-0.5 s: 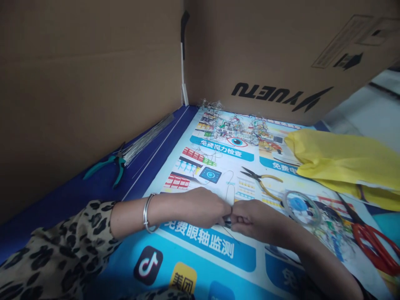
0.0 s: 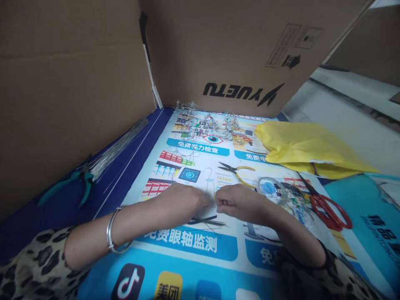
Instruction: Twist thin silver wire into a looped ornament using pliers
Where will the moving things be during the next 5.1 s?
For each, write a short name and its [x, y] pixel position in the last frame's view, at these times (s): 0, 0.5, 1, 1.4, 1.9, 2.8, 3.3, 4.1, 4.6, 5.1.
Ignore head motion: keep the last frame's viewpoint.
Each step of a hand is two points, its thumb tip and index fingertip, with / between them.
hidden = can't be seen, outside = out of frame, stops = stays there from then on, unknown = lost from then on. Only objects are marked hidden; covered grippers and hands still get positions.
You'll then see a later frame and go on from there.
thin looped silver wire: [211, 185] [208, 178] [206, 173] [208, 173] [207, 174] [206, 173] [203, 174] [206, 175] stops
left hand: [195, 205]/[200, 210] [199, 194]/[200, 196] [199, 181]/[198, 183] [201, 182]/[200, 183] [199, 182]/[200, 182] [196, 176]/[199, 177] [195, 180]/[197, 180] [194, 176]/[200, 176] [197, 173]/[203, 176] [197, 175]/[205, 176]
right hand: [221, 207]/[223, 210] [216, 191]/[214, 196] [210, 178]/[210, 180] [211, 182]/[210, 182] [211, 181]/[209, 181] [215, 176]/[211, 178] [210, 177]/[207, 177] [214, 176]/[207, 175] [214, 177]/[207, 176] [216, 178]/[209, 176]

